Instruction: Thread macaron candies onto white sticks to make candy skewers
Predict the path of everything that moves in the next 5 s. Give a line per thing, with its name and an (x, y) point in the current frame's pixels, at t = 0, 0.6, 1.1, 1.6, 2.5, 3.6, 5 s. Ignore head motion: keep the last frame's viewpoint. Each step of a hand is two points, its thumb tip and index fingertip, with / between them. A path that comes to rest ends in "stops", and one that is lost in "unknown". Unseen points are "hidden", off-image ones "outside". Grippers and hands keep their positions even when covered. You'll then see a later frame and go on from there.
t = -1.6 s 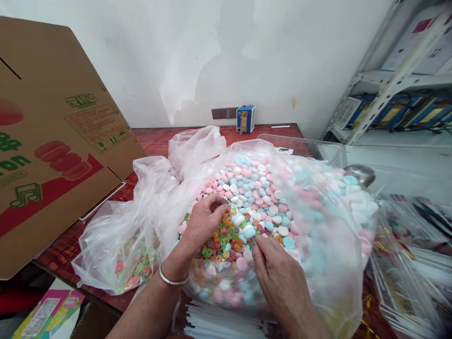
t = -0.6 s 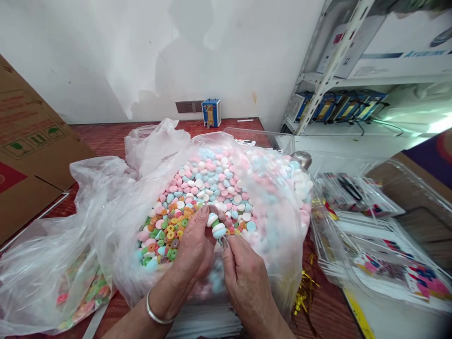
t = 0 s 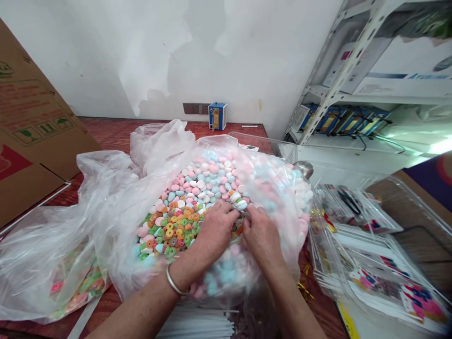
blue and white candy skewer: (239, 202) (246, 202) (240, 207) (240, 206) (233, 234) (221, 231) hidden
blue and white macaron candy: hidden (241, 220) (236, 226) (228, 218) (222, 208) (216, 212) hidden
left hand: (236, 219)/(242, 219) (229, 224)/(240, 223) (236, 228)/(240, 219) (234, 224)/(231, 214) (224, 215)/(224, 205) (215, 208)/(216, 197) (125, 236)/(128, 222)
right hand: (248, 217)/(242, 216) (246, 215)/(243, 221) (237, 216)/(239, 224) (236, 221)/(234, 225) (239, 248)/(226, 257) (223, 244)/(217, 253) (209, 258)/(210, 256)

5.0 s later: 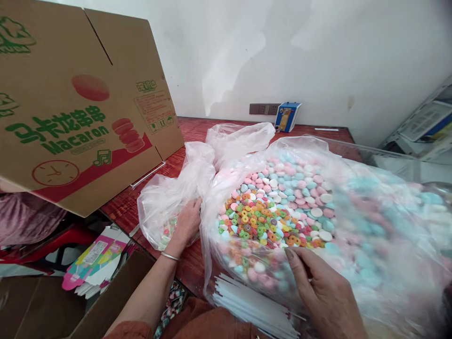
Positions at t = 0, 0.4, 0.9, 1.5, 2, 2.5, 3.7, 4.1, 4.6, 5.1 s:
bundle of white sticks: hidden hidden hidden hidden hidden hidden (275, 229) (282, 245) (281, 246) (290, 248)
large plastic bag of candies: (311, 224) (311, 224) (311, 224) (311, 224) (311, 224) (311, 224) (311, 224) (311, 224) (311, 224) (294, 221)
left hand: (200, 211)/(202, 200) (177, 200)/(180, 193) (184, 196)/(188, 189) (188, 201)/(192, 194) (226, 250)/(232, 241) (284, 268)/(281, 264) (217, 215)/(214, 200) (282, 246)/(287, 232) (266, 232)/(274, 232) (265, 235)/(278, 231)
right hand: (289, 256)/(285, 255) (283, 262)/(278, 261) (283, 264)/(279, 266) (270, 315)/(265, 323) (283, 315)/(271, 301) (294, 311)/(284, 299) (300, 258)/(288, 247) (295, 261)/(288, 243) (306, 250)/(307, 231) (342, 233)/(339, 220)

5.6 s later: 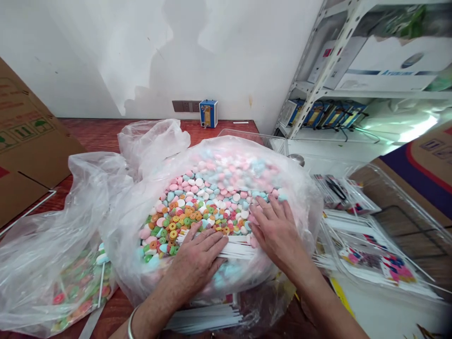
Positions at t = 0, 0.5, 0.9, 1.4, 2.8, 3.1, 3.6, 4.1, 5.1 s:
pink and white candy skewer: hidden hidden hidden hidden hidden hidden hidden (200, 228) (210, 235)
bundle of white sticks: (233, 248) (232, 253) (210, 243) (212, 245) (212, 245) (199, 244) (201, 246) (219, 246) (219, 246)
large plastic bag of candies: (213, 215) (221, 211) (223, 213) stops
left hand: (222, 255)/(229, 242) (218, 263)/(224, 234) (203, 264)/(203, 232) (212, 185)/(216, 179) (178, 210)/(189, 202) (169, 241)/(174, 233) (185, 234)/(187, 235) (190, 228)/(190, 225) (188, 234)/(193, 229)
right hand: (257, 218)/(254, 205) (249, 239)/(241, 227) (217, 255)/(212, 253) (246, 196)/(245, 197) (231, 221)/(227, 219) (214, 232)/(212, 236) (215, 230)/(214, 236) (216, 232)/(208, 233) (223, 238)/(221, 234)

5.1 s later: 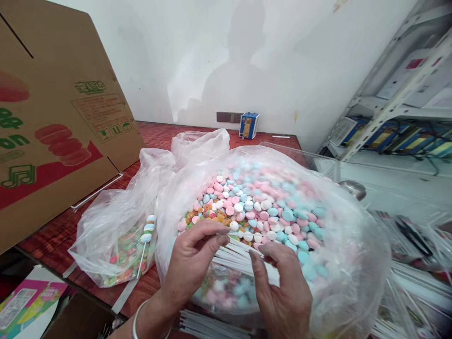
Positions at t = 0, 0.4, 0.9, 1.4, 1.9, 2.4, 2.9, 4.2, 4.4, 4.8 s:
pink and white candy skewer: (244, 246) (313, 260) (274, 220) (277, 213) (279, 218) (272, 229) (252, 233) (241, 235) (235, 229) (232, 228)
pink and white macaron candy: hidden hidden hidden (245, 223) (246, 219) (251, 224) (244, 215) (234, 226) (233, 227) (230, 227)
left hand: (224, 239)/(231, 235) (259, 256)/(278, 254) (258, 214)/(262, 217) (252, 220)/(250, 218) (246, 217)/(249, 213) (257, 225)/(259, 215) (246, 216)/(244, 205) (231, 232)/(241, 216) (214, 220)/(220, 215) (218, 217)/(223, 216)
right hand: (256, 253)/(255, 248) (314, 246)/(308, 251) (273, 221)/(272, 228) (273, 218)/(271, 217) (263, 215)/(263, 219) (258, 228)/(256, 230) (259, 252)/(254, 269) (252, 241)/(249, 249) (246, 239)/(247, 245) (242, 238)/(244, 251)

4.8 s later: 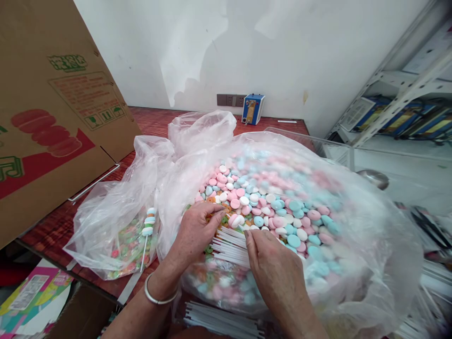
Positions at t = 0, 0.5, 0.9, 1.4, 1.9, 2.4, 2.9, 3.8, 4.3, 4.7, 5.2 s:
pink and white candy skewer: (238, 222) (242, 225) (239, 228) (239, 222) (265, 216) (250, 194) (247, 194) (251, 222) (250, 224) (249, 218) (256, 213)
pink and white macaron candy: (236, 221) (241, 223) (238, 226) (239, 222) (265, 215) (250, 193) (246, 193) (251, 222) (250, 224) (249, 219) (258, 217)
pink and white macaron candy: hidden hidden hidden hidden hidden hidden (233, 198) (233, 194) (240, 200) (242, 203) (252, 204)
left hand: (223, 212)/(228, 210) (221, 217)/(227, 215) (224, 218)/(230, 218) (234, 207)/(235, 202) (245, 210)/(249, 215) (236, 203)/(237, 206) (239, 195)/(236, 192) (239, 199)/(233, 188) (244, 205)/(240, 196) (245, 207)/(245, 198) (232, 205)/(239, 186)
right hand: (250, 234)/(251, 247) (255, 235)/(254, 252) (251, 239)/(253, 254) (251, 245)/(237, 225) (267, 224)/(262, 236) (249, 203)/(249, 208) (252, 201)/(251, 206) (255, 234)/(251, 248) (254, 234)/(246, 250) (252, 230)/(248, 246) (260, 225)/(262, 243)

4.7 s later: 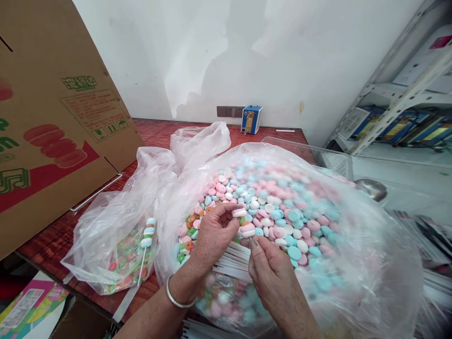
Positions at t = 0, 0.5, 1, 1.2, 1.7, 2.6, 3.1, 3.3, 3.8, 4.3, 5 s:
pink and white candy skewer: (246, 229) (254, 223) (238, 232) (236, 230) (237, 230) (239, 231) (243, 231) (242, 231) (230, 231) (243, 229) (256, 210)
pink and white macaron candy: (247, 230) (256, 228) (241, 234) (238, 233) (239, 233) (242, 235) (245, 235) (244, 235) (233, 236) (246, 232) (259, 213)
pink and white macaron candy: (239, 213) (250, 214) (232, 224) (229, 221) (230, 221) (233, 221) (237, 222) (236, 222) (224, 220) (240, 223) (251, 203)
left hand: (243, 218)/(243, 208) (229, 216)/(236, 196) (212, 211)/(215, 211) (220, 211)/(221, 212) (227, 218)/(229, 216) (227, 214)/(226, 213) (233, 214)/(232, 213) (234, 212)/(233, 213) (226, 204)/(231, 208) (239, 218)/(247, 212) (246, 211)/(245, 204)
right hand: (250, 241)/(246, 258) (258, 236)/(261, 255) (250, 246)/(247, 255) (248, 244)/(244, 255) (247, 243)/(244, 256) (249, 245)/(243, 254) (254, 247)/(249, 250) (250, 247)/(246, 258) (244, 258)/(231, 247) (253, 238)/(244, 245) (264, 220)/(263, 220)

